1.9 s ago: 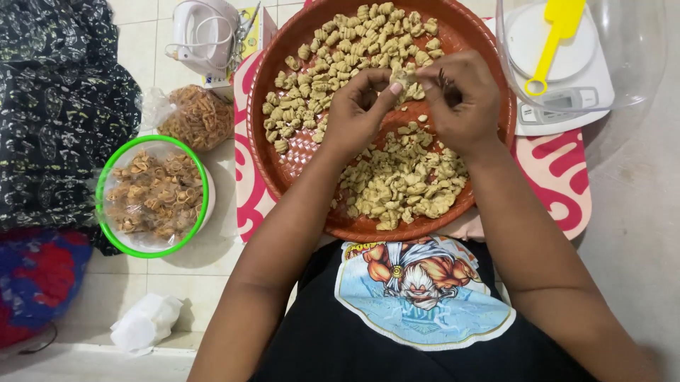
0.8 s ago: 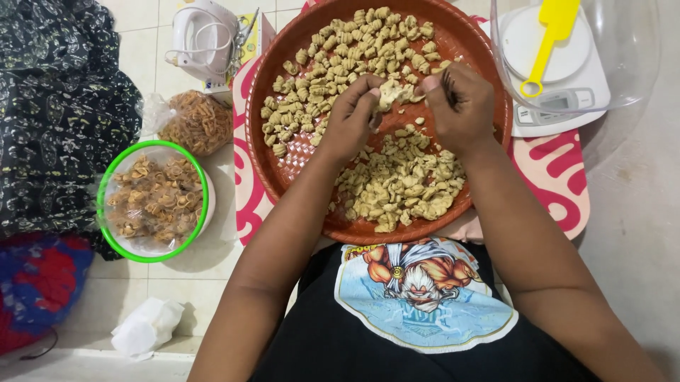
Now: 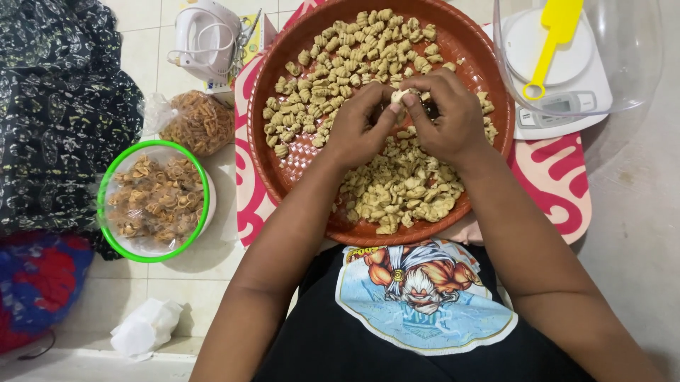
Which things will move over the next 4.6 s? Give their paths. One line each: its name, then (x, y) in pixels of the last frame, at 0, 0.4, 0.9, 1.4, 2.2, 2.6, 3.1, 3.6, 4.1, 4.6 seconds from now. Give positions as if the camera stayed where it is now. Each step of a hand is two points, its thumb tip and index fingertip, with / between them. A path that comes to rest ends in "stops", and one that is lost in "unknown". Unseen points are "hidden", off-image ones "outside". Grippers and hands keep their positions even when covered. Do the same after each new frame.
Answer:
small beige dough piece: (401, 97) (408, 102) (404, 96) (402, 96) (401, 93) (400, 87) (402, 95) (400, 89) (413, 93) (404, 83)
left hand: (395, 107)/(399, 107) (396, 122)/(401, 119) (404, 113)/(396, 88) (394, 98)/(399, 92) (386, 94)/(394, 92) (392, 93)/(396, 84) (387, 94)/(399, 89) (394, 93)/(397, 85) (396, 100)/(406, 95) (393, 95)/(398, 89)
right hand: (406, 95)/(407, 85) (414, 92)/(416, 92) (403, 104)/(415, 93) (414, 91)/(411, 88) (411, 91)/(414, 82) (408, 93)/(408, 83) (413, 90)/(415, 76) (410, 87)/(418, 78) (402, 91)/(401, 84) (407, 90)/(409, 74)

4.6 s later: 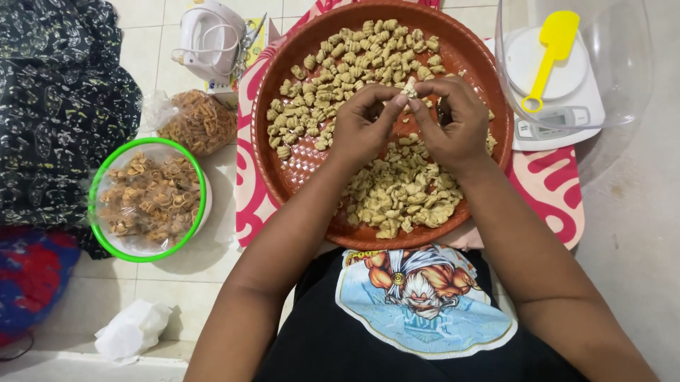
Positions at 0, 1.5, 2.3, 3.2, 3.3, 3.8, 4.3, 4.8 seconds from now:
small beige dough piece: (409, 89) (413, 103) (408, 97) (402, 101) (406, 102) (406, 94) (410, 98) (404, 100)
right hand: (412, 96)/(415, 81) (421, 102)/(422, 99) (422, 87)/(410, 81) (412, 98)/(410, 96) (416, 95)/(414, 96) (417, 90)/(413, 88) (415, 96)/(409, 87) (414, 96)/(406, 87)

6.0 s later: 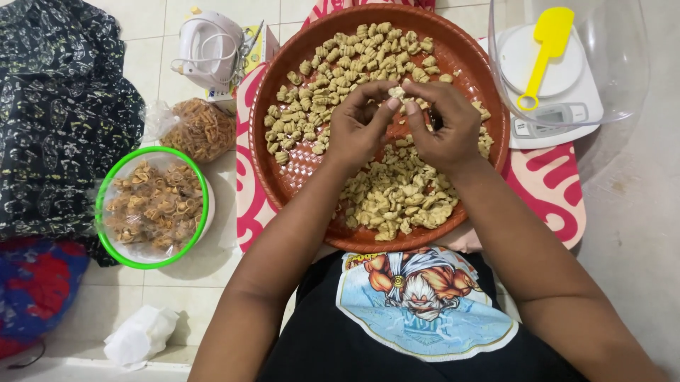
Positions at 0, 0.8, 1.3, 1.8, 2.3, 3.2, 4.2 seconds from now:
small beige dough piece: (398, 94) hidden hidden hidden hidden (379, 84) (395, 97)
left hand: (392, 103)/(392, 85) (390, 103)/(399, 102) (378, 90)/(386, 89) (390, 100)/(397, 103) (369, 89)/(383, 101) (369, 88)/(377, 77) (385, 96)/(388, 87)
right hand: (409, 97)/(402, 84) (407, 98)/(402, 97) (408, 114)/(405, 117) (402, 106)/(400, 98) (407, 117)/(412, 130) (410, 132)/(402, 112) (396, 112)/(401, 95)

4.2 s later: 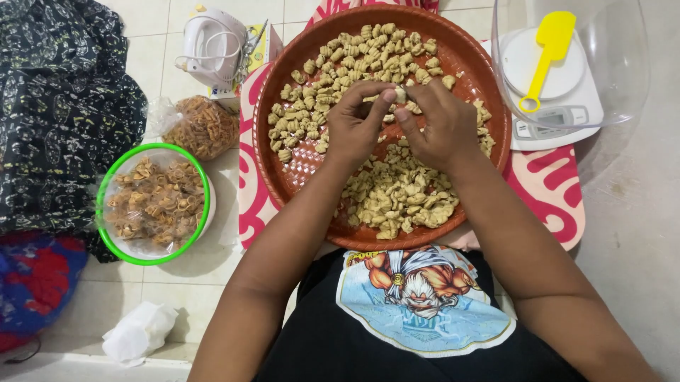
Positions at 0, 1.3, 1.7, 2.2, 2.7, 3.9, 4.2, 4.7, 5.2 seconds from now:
small beige dough piece: (399, 94) (410, 119) (400, 129) (401, 123) (392, 121) (393, 112) (408, 94) (406, 63) (389, 66)
metal fork: hidden hidden hidden hidden hidden hidden hidden (398, 133) (388, 106)
left hand: (390, 92)/(392, 84) (409, 127)/(416, 98) (397, 126)/(397, 122) (392, 120)/(397, 119) (383, 118)/(391, 111) (386, 112)/(402, 106) (397, 96)/(418, 83) (394, 79)/(409, 60) (375, 76)/(398, 89)
right hand: (400, 109)/(406, 92) (423, 112)/(417, 140) (413, 115)/(411, 146) (411, 120)/(406, 141) (399, 126)/(400, 140) (400, 115)/(405, 138) (420, 98)/(389, 111) (406, 83)/(421, 29) (421, 86)/(408, 62)

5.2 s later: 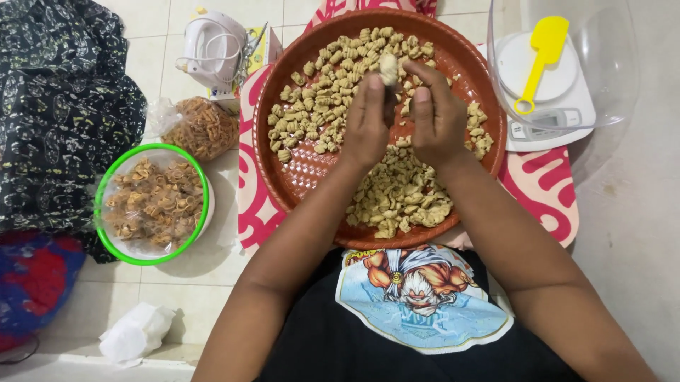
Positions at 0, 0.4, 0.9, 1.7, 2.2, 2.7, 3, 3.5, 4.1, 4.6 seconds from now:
small beige dough piece: (389, 69) (420, 85) (421, 92) (423, 106) (424, 116) (411, 94) (402, 82) (416, 82) stops
left hand: (375, 78)/(398, 91) (412, 100)/(423, 110) (417, 106)/(424, 106) (417, 105)/(399, 135) (421, 105)/(401, 137) (412, 107)/(407, 112) (403, 99)/(412, 97) (401, 98)/(429, 100) (404, 101)/(434, 100) (398, 95)/(431, 93)
right hand: (421, 88)/(408, 65) (440, 84)/(401, 74) (430, 71)/(403, 84) (433, 87)/(423, 122) (429, 80)/(430, 125) (430, 71)/(431, 91) (439, 78)/(406, 68) (426, 83)/(386, 86) (423, 76)/(397, 92) (440, 79)/(382, 84)

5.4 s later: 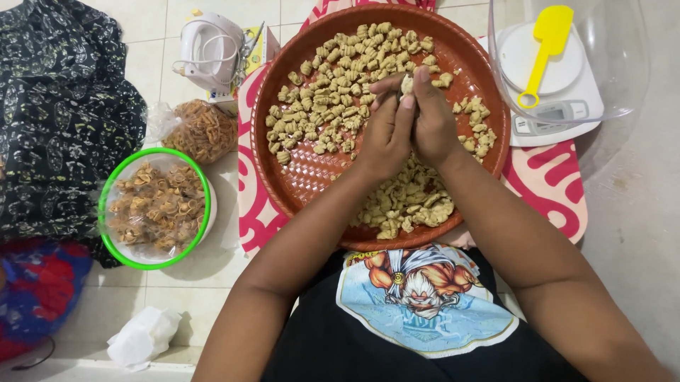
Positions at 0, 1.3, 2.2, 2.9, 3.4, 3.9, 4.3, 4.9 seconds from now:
metal fork: hidden hidden hidden (394, 114) (391, 129) (385, 139) stops
left hand: (408, 102)/(423, 108) (409, 109)/(431, 118) (409, 109)/(430, 109) (396, 109)/(407, 112) (399, 119)/(412, 120) (393, 118)/(399, 126) (394, 123)/(399, 127) (398, 127)/(404, 137)
right hand: (426, 73)/(373, 92) (428, 75)/(383, 94) (421, 73)/(380, 90) (392, 102)/(408, 52) (426, 73)/(415, 66) (434, 90)/(411, 84) (433, 98)/(406, 96) (424, 106)/(416, 93)

